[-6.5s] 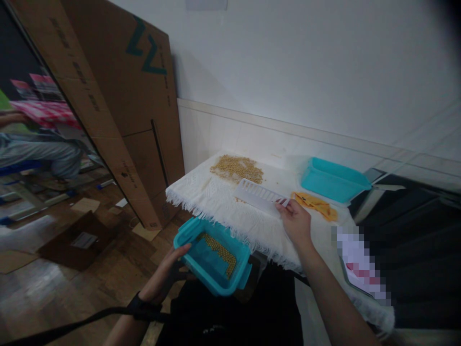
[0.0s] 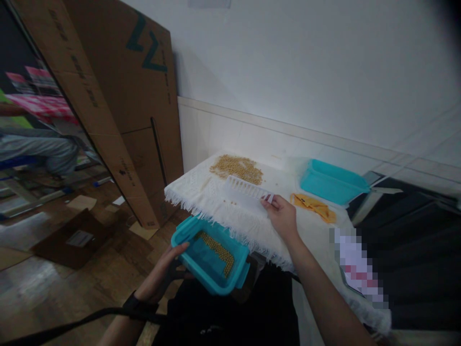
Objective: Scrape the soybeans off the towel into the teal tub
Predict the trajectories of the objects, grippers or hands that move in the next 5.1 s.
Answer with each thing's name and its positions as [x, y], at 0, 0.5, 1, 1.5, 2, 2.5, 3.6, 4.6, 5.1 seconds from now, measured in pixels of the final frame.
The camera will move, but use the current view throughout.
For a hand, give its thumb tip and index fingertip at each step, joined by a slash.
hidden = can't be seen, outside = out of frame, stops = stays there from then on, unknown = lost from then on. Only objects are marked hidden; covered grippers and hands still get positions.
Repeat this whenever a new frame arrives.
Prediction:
teal plastic tub with handles: hidden [208, 253] [209, 254] [208, 256] [205, 257] [206, 258] [205, 258] [205, 258] [198, 255]
white slotted plastic scraper: [248, 195] [241, 206] [241, 218] [268, 197] [243, 189] [228, 186] [241, 186] [242, 189] [216, 179]
right hand: [260, 199]/[261, 200] [255, 212]/[255, 212] [262, 224]/[259, 222] [281, 212]/[279, 211] [254, 207]/[251, 203] [240, 205]/[235, 199] [251, 200]/[249, 197] [250, 204]/[249, 202] [218, 195]/[216, 192]

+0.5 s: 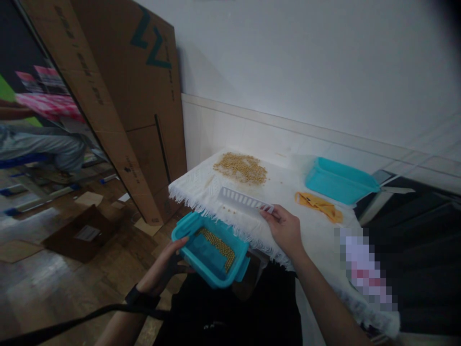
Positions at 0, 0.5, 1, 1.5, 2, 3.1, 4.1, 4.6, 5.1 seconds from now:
teal plastic tub with handles: [211, 250] [212, 251] [211, 253] [208, 254] [210, 255] [209, 255] [209, 255] [201, 251] [203, 252]
white slotted plastic scraper: [245, 204] [245, 216] [272, 196] [247, 187] [231, 184] [245, 184] [246, 187] [220, 176] [213, 172]
left hand: [189, 235]/[194, 233] [189, 237]/[195, 233] [188, 239]/[193, 237] [185, 241]/[190, 237] [187, 241]/[191, 239] [185, 241]/[191, 239] [185, 240]/[190, 239] [179, 238]/[185, 237] [178, 237]/[184, 235]
right hand: [260, 210]/[259, 210] [267, 222]/[263, 220] [286, 211]/[283, 210] [257, 205]/[254, 201] [243, 203]/[239, 197] [255, 198]/[253, 195] [254, 202]/[253, 200] [221, 193]/[220, 190] [218, 184]/[216, 185]

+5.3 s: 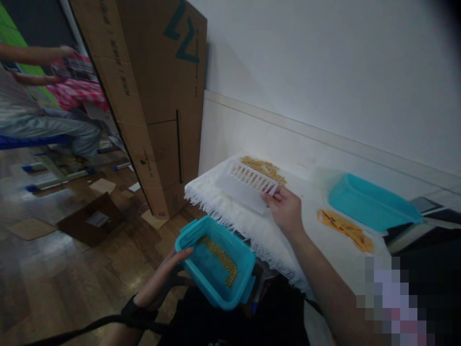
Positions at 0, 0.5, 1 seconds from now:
white slotted plastic scraper: [249, 185] [236, 193] [237, 177]
right hand: [258, 193]/[260, 191] [247, 197]/[251, 195] [246, 179]/[251, 178]

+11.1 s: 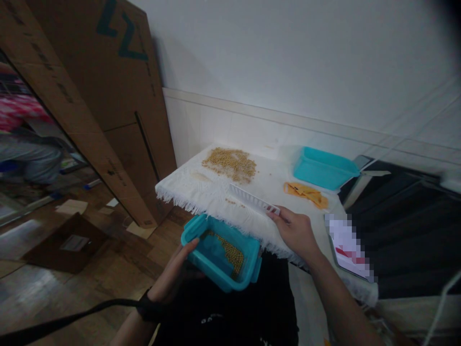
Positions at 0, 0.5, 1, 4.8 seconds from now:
teal plastic tub with handles: [221, 253] [214, 246] [216, 251] [213, 269]
white slotted plastic scraper: [253, 201] [247, 210] [258, 220] [255, 185]
left hand: [197, 237]/[202, 234] [191, 229]/[197, 229] [190, 234]/[198, 232] [184, 247]/[195, 244]
right hand: [270, 210]/[265, 213] [265, 219]/[258, 218] [275, 236]/[269, 233] [269, 192]/[273, 199]

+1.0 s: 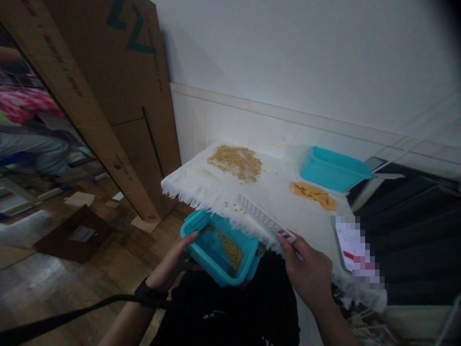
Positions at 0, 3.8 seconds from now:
teal plastic tub with handles: [220, 248] [217, 266]
white slotted plastic scraper: [264, 219] [261, 183]
left hand: [195, 230]/[202, 229] [189, 243]/[199, 240]
right hand: [282, 236]/[275, 232] [276, 191]/[279, 199]

